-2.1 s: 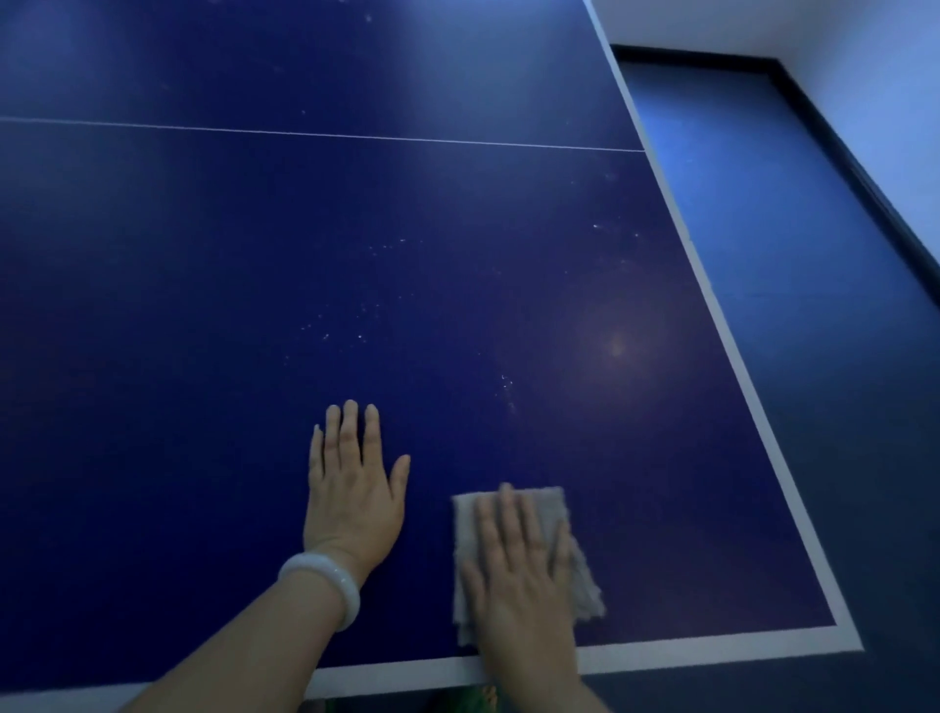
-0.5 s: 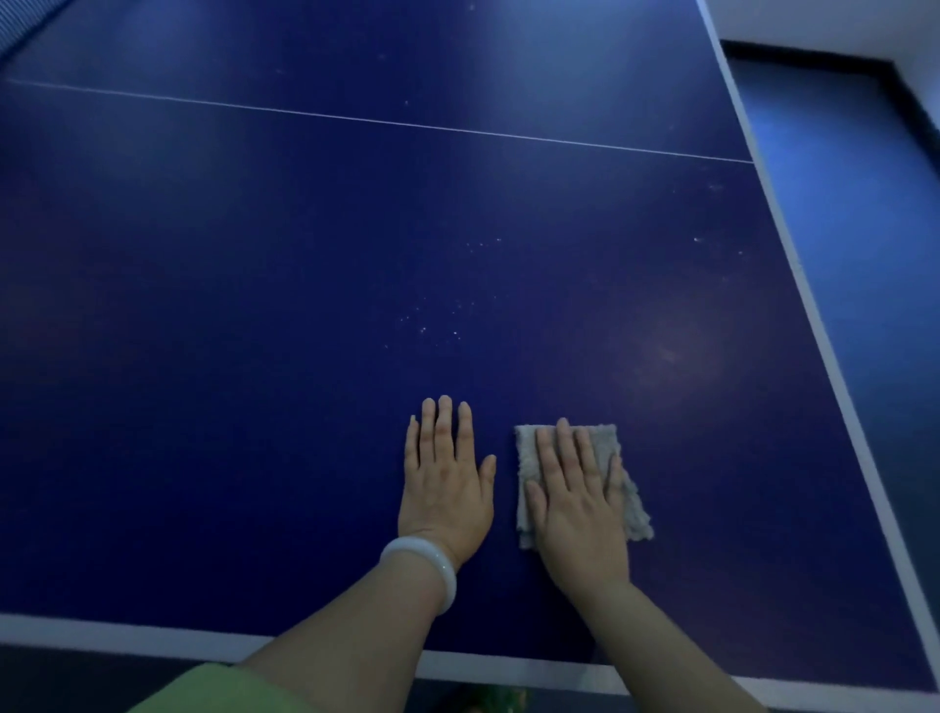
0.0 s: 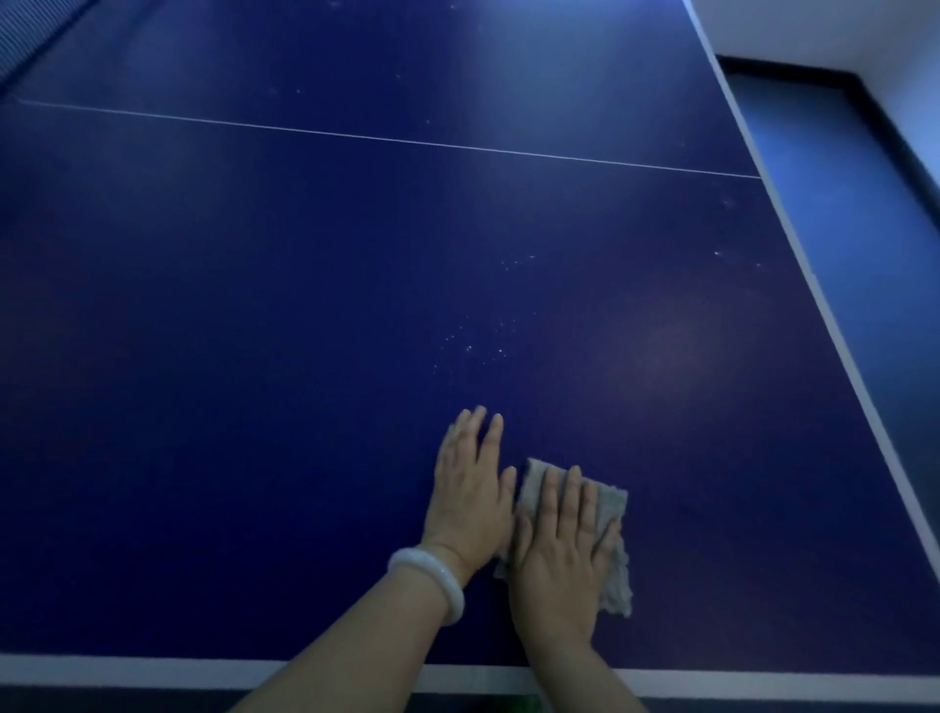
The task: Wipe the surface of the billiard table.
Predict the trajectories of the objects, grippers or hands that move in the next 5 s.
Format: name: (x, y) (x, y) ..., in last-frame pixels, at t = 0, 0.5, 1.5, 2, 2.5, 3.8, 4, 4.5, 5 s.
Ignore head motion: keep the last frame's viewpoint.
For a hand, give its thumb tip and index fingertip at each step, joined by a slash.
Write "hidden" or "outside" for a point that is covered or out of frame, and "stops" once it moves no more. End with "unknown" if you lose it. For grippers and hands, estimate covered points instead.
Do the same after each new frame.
gray cleaning cloth: (568, 535) (482, 503) (468, 387) (486, 413) (416, 515) (859, 610) (848, 563) (809, 430) (809, 440)
left hand: (508, 459)/(491, 405) (366, 386)/(334, 347) (355, 387)/(337, 357) (358, 383)/(332, 344) (357, 386)/(334, 346) (564, 474)/(497, 444) (567, 475)/(497, 445) (559, 476)/(493, 451) (596, 461)/(545, 428)
right hand: (533, 515)/(557, 479) (442, 507)/(452, 456) (435, 386)/(453, 349) (453, 406)/(478, 369) (378, 518)/(397, 461) (825, 599)/(834, 545) (795, 537)/(855, 503) (778, 413)/(802, 376) (783, 444)/(766, 407)

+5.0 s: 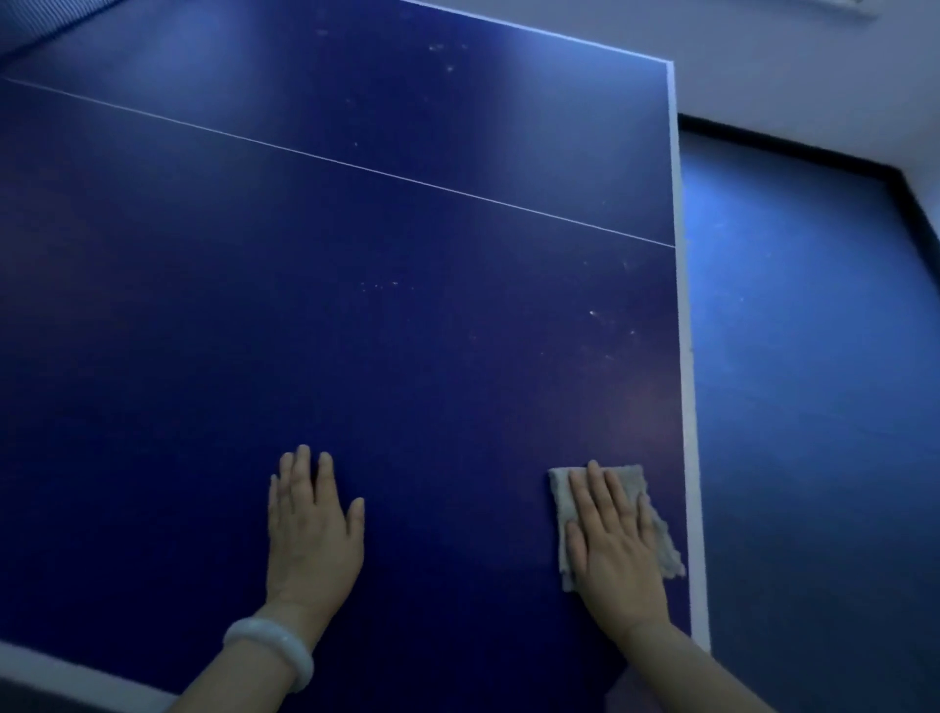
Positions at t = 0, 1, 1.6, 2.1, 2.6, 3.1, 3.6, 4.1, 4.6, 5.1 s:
gray cleaning cloth: (609, 525) (608, 471) (566, 402) (540, 389) (548, 371) (509, 333) (354, 283) (427, 328) (433, 223) (355, 197)
left hand: (356, 496)/(316, 451) (468, 469)/(401, 456) (463, 469)/(401, 467) (461, 473)/(402, 470) (388, 430)/(320, 441) (382, 439)/(329, 458) (379, 443)/(327, 459) (374, 431)/(342, 463) (339, 374)/(278, 394) (340, 382)/(291, 407)
right hand: (578, 523)/(583, 479) (589, 494)/(558, 458) (554, 426)/(527, 396) (518, 410)/(495, 376) (527, 391)/(507, 365) (484, 346)/(468, 325) (329, 300)/(308, 275) (409, 351)/(382, 324) (406, 225)/(403, 200) (328, 201)/(323, 180)

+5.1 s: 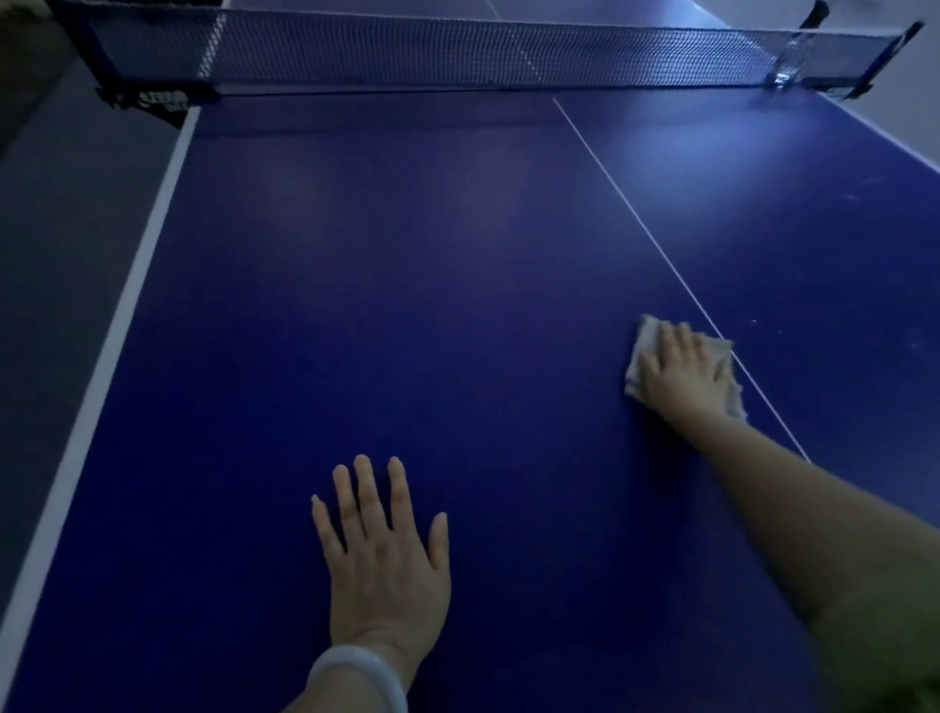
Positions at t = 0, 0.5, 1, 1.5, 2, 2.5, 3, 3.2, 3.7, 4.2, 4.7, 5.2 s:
gray cleaning cloth: (684, 369) (505, 375) (586, 607) (584, 623) outside (252, 641) outside outside outside outside outside outside
left hand: (435, 522)/(387, 482) (438, 509)/(386, 471) (440, 513)/(388, 459) outside/(295, 687) outside outside outside outside outside outside outside outside
right hand: (651, 350)/(672, 326) (470, 375)/(473, 332) (528, 597)/(543, 528) (524, 601)/(546, 532) outside/(289, 664) (171, 657)/(185, 575) outside outside outside outside outside outside

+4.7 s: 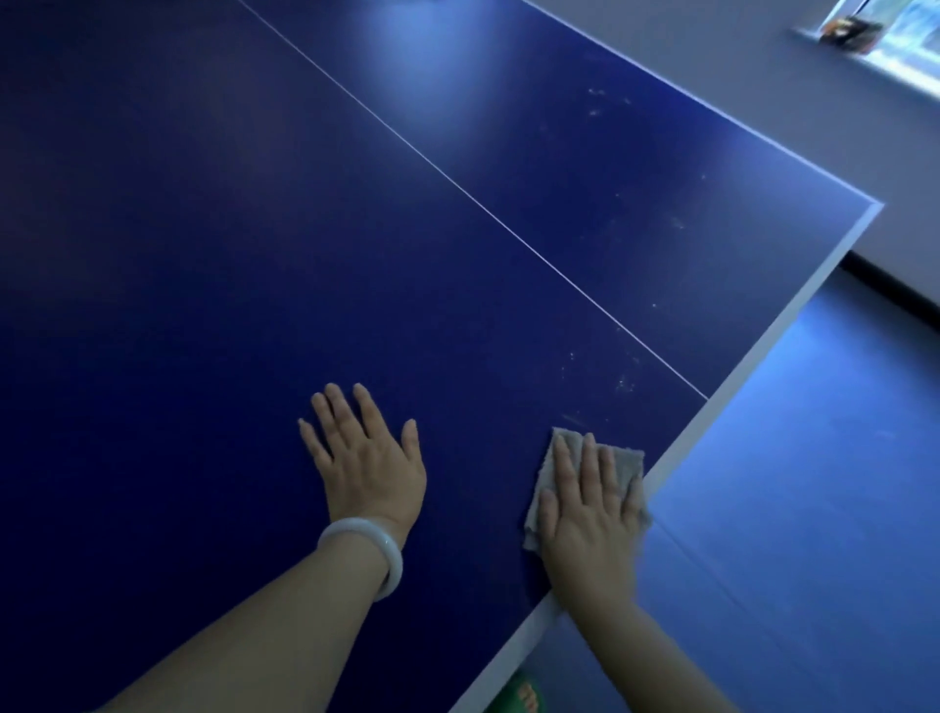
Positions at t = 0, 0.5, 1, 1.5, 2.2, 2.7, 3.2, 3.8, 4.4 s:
gray cleaning cloth: (589, 494) (574, 342) (636, 433) (632, 457) (665, 429) (601, 506) (551, 503) (492, 494) (453, 555)
left hand: (407, 422)/(348, 387) (407, 424)/(352, 391) (406, 427)/(351, 393) (405, 426)/(349, 390) (402, 428)/(348, 391) (406, 426)/(350, 390) (403, 422)/(356, 384) (228, 559)/(184, 514) (217, 558)/(180, 509)
right hand: (556, 489)/(568, 443) (539, 323)/(555, 291) (603, 404)/(637, 374) (604, 438)/(625, 408) (638, 413)/(663, 390) (564, 489)/(585, 447) (502, 503)/(511, 443) (446, 499)/(447, 443) (410, 572)/(403, 508)

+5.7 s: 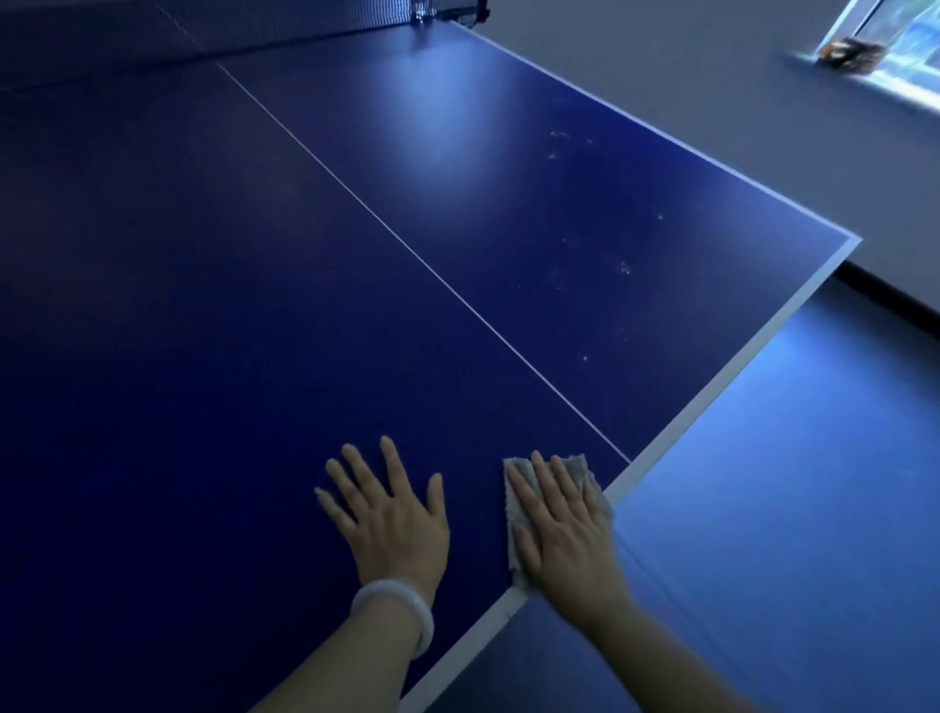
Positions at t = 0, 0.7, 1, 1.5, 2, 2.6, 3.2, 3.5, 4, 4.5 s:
gray cleaning cloth: (554, 517) (625, 428) (585, 429) (620, 407) (636, 352) (598, 288) (539, 262) (578, 335) (626, 380) (686, 349)
left hand: (428, 474)/(374, 443) (428, 476)/(377, 447) (424, 476)/(375, 450) (425, 480)/(373, 458) (523, 393)/(464, 403) (520, 392)/(462, 403) (519, 390)/(461, 400) (520, 393)/(462, 403) (522, 395)/(463, 401) (523, 398)/(472, 394)
right hand: (520, 520)/(521, 467) (596, 420)/(603, 382) (555, 442)/(535, 401) (591, 423)/(571, 383) (613, 371)/(585, 339) (576, 299)/(556, 270) (514, 269)/(500, 240) (559, 356)/(534, 322) (599, 398)/(578, 359) (664, 362)/(641, 332)

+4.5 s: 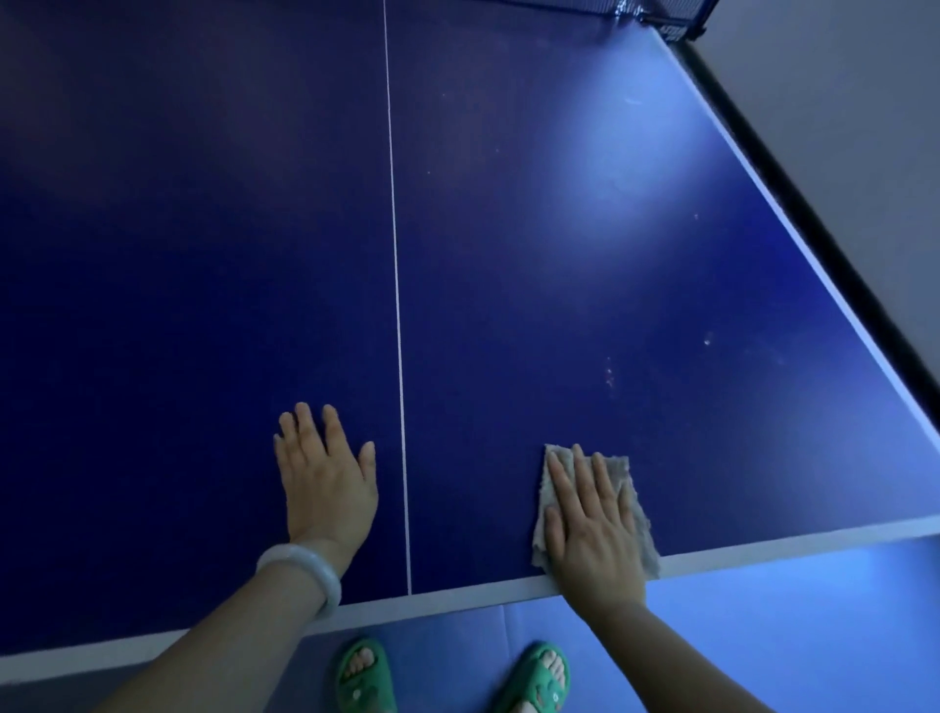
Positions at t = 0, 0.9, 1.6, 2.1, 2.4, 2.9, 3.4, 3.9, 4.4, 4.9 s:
gray cleaning cloth: (592, 512) (633, 457) (705, 383) (607, 372) (685, 394) (716, 431) (733, 504) (728, 504) (872, 483) (853, 437)
left hand: (367, 450)/(322, 415) (500, 449)/(451, 420) (500, 445)/(452, 419) (498, 445)/(450, 419) (498, 445)/(450, 420) (498, 448)/(450, 422) (498, 450)/(452, 420) (639, 449)/(605, 402) (659, 451)/(603, 424) (661, 450)/(606, 424)
right hand: (556, 509)/(560, 459) (603, 464)/(589, 417) (673, 371)/(684, 335) (578, 377)/(570, 336) (656, 372)/(678, 342) (690, 409)/(714, 380) (703, 494)/(706, 454) (696, 496)/(697, 451) (844, 465)/(863, 432) (827, 417)/(844, 385)

